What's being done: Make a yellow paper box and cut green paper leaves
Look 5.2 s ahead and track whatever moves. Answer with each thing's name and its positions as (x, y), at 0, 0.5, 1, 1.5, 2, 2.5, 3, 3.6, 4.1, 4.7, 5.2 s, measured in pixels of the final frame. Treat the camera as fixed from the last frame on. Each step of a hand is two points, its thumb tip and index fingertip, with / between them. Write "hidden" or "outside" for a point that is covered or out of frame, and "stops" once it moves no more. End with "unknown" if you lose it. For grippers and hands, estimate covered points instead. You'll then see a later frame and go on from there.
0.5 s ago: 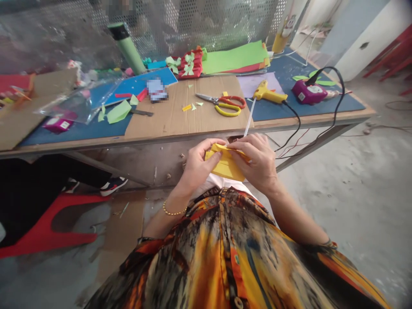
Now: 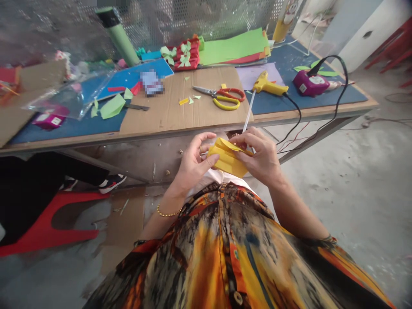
yellow folded paper box: (228, 157) (227, 159) (226, 160) (225, 160) (224, 161) (225, 163) (226, 165) (224, 166) (221, 189) (215, 195) (220, 193)
left hand: (222, 154)/(216, 137) (219, 161)/(220, 157) (217, 164)/(218, 156) (214, 162)/(214, 160) (212, 161)/(215, 162) (211, 162)/(211, 163) (213, 162)/(212, 163) (215, 162)/(212, 163) (215, 186)/(212, 186) (213, 199)/(212, 175) (221, 183)/(220, 178)
right hand: (235, 149)/(227, 146) (233, 151)/(226, 149) (233, 152)/(225, 150) (234, 156)/(223, 152) (233, 156)/(222, 153) (225, 156)/(219, 153) (225, 155)/(225, 156) (224, 157)/(225, 159) (221, 181)/(225, 184) (218, 189)/(217, 193) (224, 186)/(219, 187)

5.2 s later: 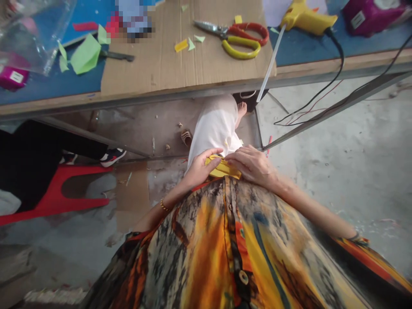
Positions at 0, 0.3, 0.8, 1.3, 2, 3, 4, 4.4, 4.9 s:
yellow folded paper box: (223, 167) (211, 88) outside outside outside outside outside outside outside
left hand: (225, 157)/(223, 151) (197, 80)/(199, 65) outside outside outside outside outside outside outside
right hand: (229, 159)/(222, 161) (282, 53)/(264, 62) outside outside outside outside outside outside outside

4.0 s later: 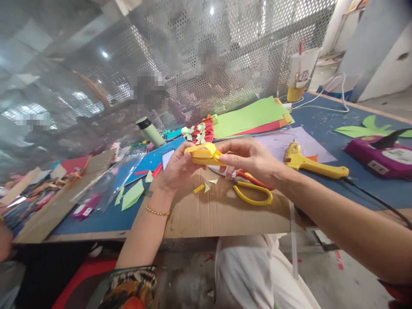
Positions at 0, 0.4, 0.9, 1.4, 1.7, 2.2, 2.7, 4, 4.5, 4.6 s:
yellow folded paper box: (205, 154) (205, 152) (205, 157) (198, 166) (202, 165) (206, 165) (195, 168) (204, 162) (206, 158) (207, 158)
left hand: (193, 150)/(194, 150) (195, 151)/(197, 148) (196, 157)/(197, 153) (186, 159)/(189, 160) (191, 159)/(193, 158) (195, 161)/(196, 160) (184, 159)/(188, 161) (198, 159)/(199, 159) stops
right hand: (212, 162)/(213, 160) (213, 157)/(216, 156) (213, 160)/(214, 160) (215, 159)/(217, 161) (215, 164)/(217, 167) (221, 161)/(223, 169) (216, 169)/(217, 179) (219, 165)/(218, 174) (221, 162)/(224, 171) (221, 160)/(225, 167)

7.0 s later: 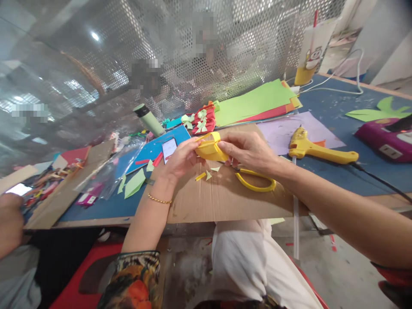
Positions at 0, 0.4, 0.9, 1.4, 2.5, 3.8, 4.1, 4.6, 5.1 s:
yellow folded paper box: (210, 147) (209, 145) (208, 141) (209, 142) (206, 140) (215, 145) (220, 135) (216, 140) (223, 138)
left hand: (204, 141)/(207, 141) (202, 139)/(205, 140) (200, 138)/(202, 138) (201, 138)/(202, 139) (198, 137)/(200, 138) (207, 138)/(204, 147) (189, 127)/(200, 136) (201, 141)/(211, 144) (203, 139)/(200, 132)
right hand: (210, 143)/(215, 153) (211, 142)/(212, 152) (214, 135)/(218, 151) (212, 141)/(221, 155) (213, 143)/(223, 156) unknown

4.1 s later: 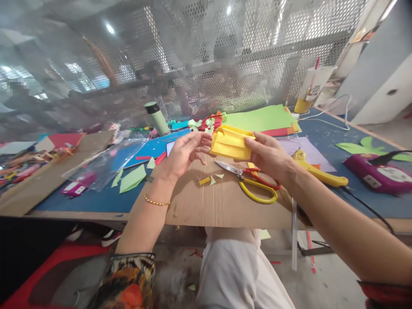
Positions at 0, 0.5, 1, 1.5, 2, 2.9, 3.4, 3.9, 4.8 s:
yellow folded paper box: (232, 143) (230, 147) (234, 146) (235, 151) (235, 155) (235, 164) (233, 166) (233, 165) (234, 159)
left hand: (207, 131)/(211, 141) (218, 145)/(223, 150) (221, 144)/(216, 138) (228, 162)/(228, 143) (231, 175)/(238, 151) (231, 187)/(233, 172) (228, 182)/(226, 185) (227, 186)/(224, 193) (219, 178)/(224, 181)
right hand: (239, 138)/(237, 140) (238, 143)/(233, 142) (240, 143)/(235, 141) (241, 145)/(233, 140) (243, 148)/(233, 142) (238, 154)/(228, 145) (236, 157)/(227, 147) (235, 157)/(227, 146) (237, 150)/(230, 142)

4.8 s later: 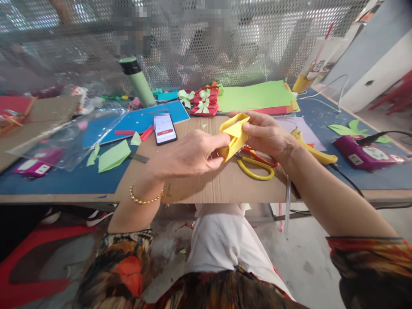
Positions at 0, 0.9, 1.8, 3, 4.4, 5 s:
yellow folded paper box: (234, 136) (241, 135) (245, 130) (219, 122) (233, 131) (235, 126)
left hand: (217, 155)/(222, 159) (224, 141)/(234, 129) (251, 152)/(250, 103) (222, 133)/(226, 119) (220, 132)/(229, 132) (224, 129)/(232, 123)
right hand: (238, 125)/(229, 116) (246, 120)/(235, 114) (243, 117)/(235, 116) (226, 134)/(231, 112) (226, 129)/(230, 104) (226, 126)/(232, 110)

